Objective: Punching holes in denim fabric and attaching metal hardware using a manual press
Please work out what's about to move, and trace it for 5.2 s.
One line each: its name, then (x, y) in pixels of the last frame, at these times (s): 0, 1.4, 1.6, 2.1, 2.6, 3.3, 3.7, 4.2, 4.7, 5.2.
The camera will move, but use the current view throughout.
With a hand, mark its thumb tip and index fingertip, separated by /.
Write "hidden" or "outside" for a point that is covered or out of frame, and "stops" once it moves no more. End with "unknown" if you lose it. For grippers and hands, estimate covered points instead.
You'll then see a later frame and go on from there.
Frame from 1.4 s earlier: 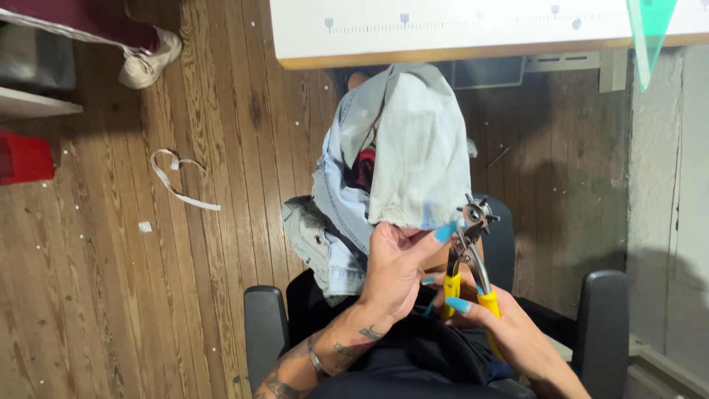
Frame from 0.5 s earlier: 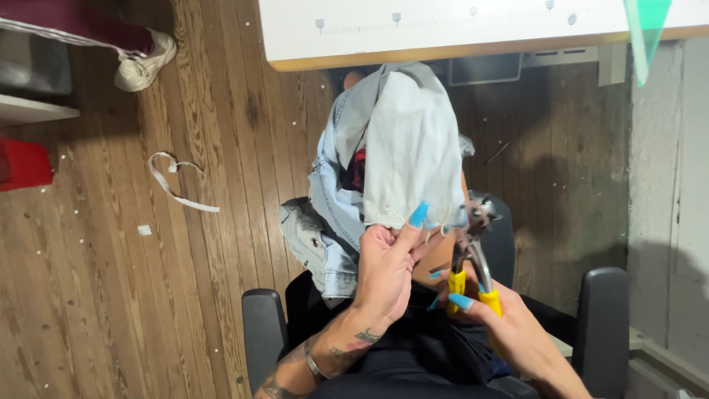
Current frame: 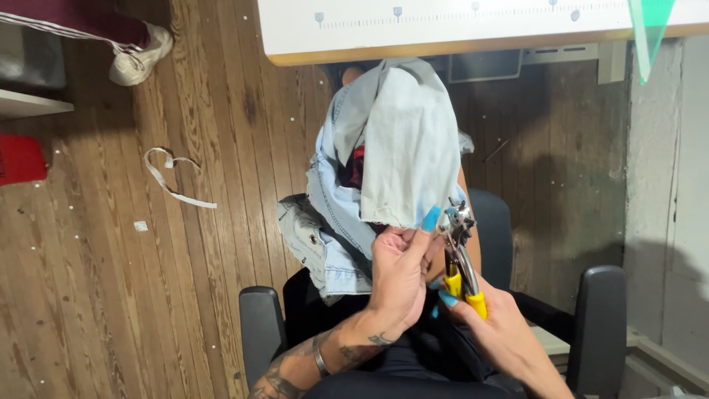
left hand: (431, 224)/(432, 225) (434, 226)/(418, 235) (436, 225)/(423, 235) (430, 214)/(433, 222) (427, 210)/(438, 214) (423, 209)/(439, 224) (425, 214)/(428, 233) (426, 216)/(430, 229) (435, 222)/(421, 246) (436, 223)/(426, 244)
right hand: (451, 300)/(443, 291) (453, 295)/(438, 291) (457, 296)/(435, 285) (446, 292)/(450, 314) (447, 302)/(443, 312) (447, 297)/(445, 306) (445, 295)/(450, 306) (446, 293)/(451, 304) (445, 295)/(441, 301) (450, 295)/(436, 301)

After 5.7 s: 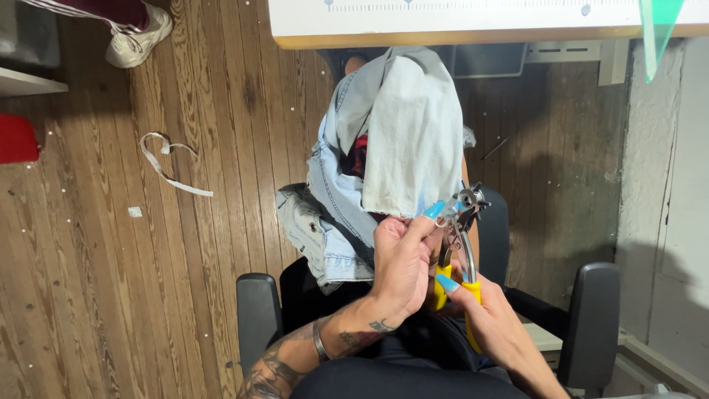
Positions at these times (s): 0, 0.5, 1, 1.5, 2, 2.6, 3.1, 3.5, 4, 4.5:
light blue denim garment: (384, 164) (384, 166) (385, 166) (391, 172) (391, 172) (397, 171) (394, 174) (384, 171) (404, 143) (374, 172)
yellow-handled hole punch pliers: (461, 245) (460, 244) (461, 248) (475, 247) (484, 246) (479, 250) (453, 259) (473, 241) (538, 243) (451, 263)
left hand: (435, 213)/(430, 232) (437, 214)/(432, 229) (466, 229)/(462, 234) (504, 265)/(483, 252) (525, 254)/(495, 244) (414, 197)/(409, 247) (423, 193)/(427, 209) (408, 205)/(415, 188) (449, 173)/(437, 117) (412, 213)/(403, 191)
right hand: (448, 285)/(442, 298) (445, 279)/(453, 299) (437, 288)/(447, 292) (437, 294)/(455, 302) (439, 283)/(456, 288) (463, 294)/(444, 291) (442, 301)/(435, 295) (455, 285)/(445, 286) (530, 265)/(551, 237) (439, 300)/(437, 289)

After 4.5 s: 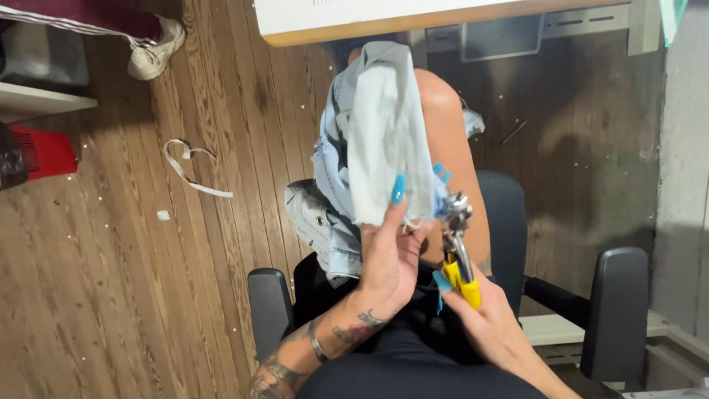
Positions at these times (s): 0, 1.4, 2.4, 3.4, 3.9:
yellow-handled hole punch pliers: (458, 250) (460, 244) (459, 239) stops
left hand: (409, 200)/(401, 178) (397, 195)/(376, 170) (399, 197)/(390, 176) stops
right hand: (446, 288)/(444, 277) (451, 287)/(434, 270) (450, 285)/(444, 291) (444, 282)/(447, 294) (441, 279)/(452, 296)

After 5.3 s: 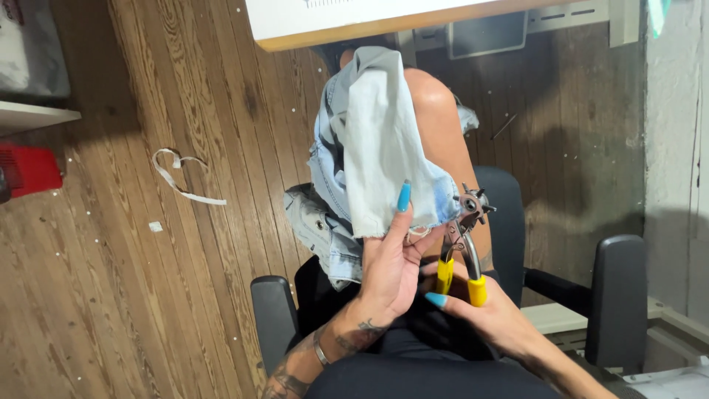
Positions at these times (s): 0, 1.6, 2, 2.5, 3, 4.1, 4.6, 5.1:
light blue denim garment: (371, 166) (353, 174) (352, 173) (352, 173) (329, 172) (382, 181) (386, 176) (386, 176)
yellow-handled hole punch pliers: (464, 246) outside outside stops
left hand: (408, 207)/(393, 177) (411, 195)/(381, 160) (397, 200)/(388, 171) (391, 201)/(386, 177) (345, 220)/(341, 195) unknown
right hand: (435, 297)/(420, 276) outside outside outside (657, 157)/(621, 125) unknown

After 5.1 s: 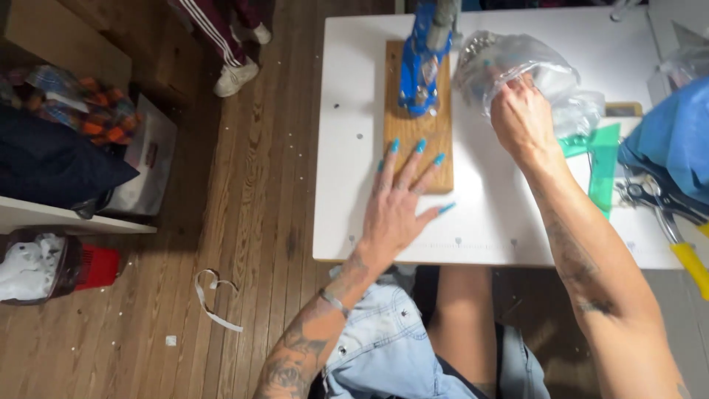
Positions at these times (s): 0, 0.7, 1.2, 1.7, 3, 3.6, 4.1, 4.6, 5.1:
light blue denim garment: (382, 344) (382, 344) (382, 344) (382, 344) (363, 317) (361, 347) (367, 333) (392, 308) (403, 330)
blue hand press on wooden base: (421, 98) (424, 149) (424, 162) stops
left hand: (452, 210)/(442, 157) (451, 276)/(438, 222) (451, 291)/(439, 246) (431, 296)/(433, 258) (504, 383)/(510, 381) (391, 341)/(376, 329) outside (449, 392)/outside outside
right hand: (508, 102)/(487, 63) (492, 94)/(518, 111) (462, 173)/(462, 169) (472, 176)/(480, 165) (696, 362)/(697, 322) outside/(507, 388) (522, 384)/outside outside/(511, 355) outside/(481, 388)

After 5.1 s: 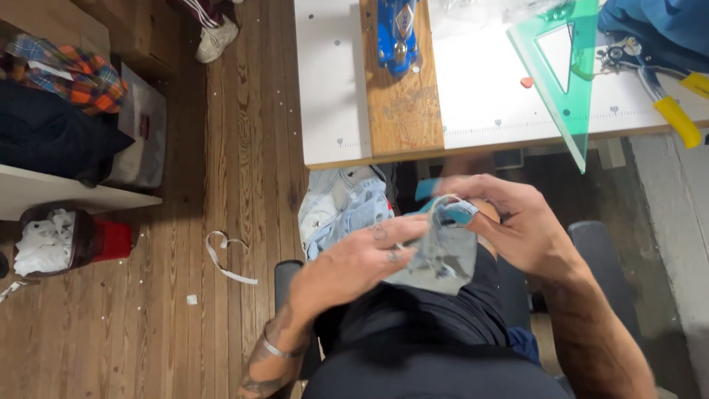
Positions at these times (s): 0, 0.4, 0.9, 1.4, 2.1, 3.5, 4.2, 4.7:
light blue denim garment: (399, 238) (403, 280) (385, 269) (385, 241) (393, 216) (365, 106) (369, 119) (368, 123)
left hand: (414, 251)/(413, 253) (449, 220)/(430, 206) (414, 241)/(400, 212) (410, 200)/(407, 202) (395, 173)/(405, 182) (367, 24)/(369, 46) (374, 37)/(366, 25) (398, 46)/(397, 26)
right hand: (455, 208)/(447, 195) (450, 193)/(485, 225) (439, 199)/(438, 223) (452, 173)/(455, 211) (450, 168)/(436, 173) (411, 21)/(412, 48) stops

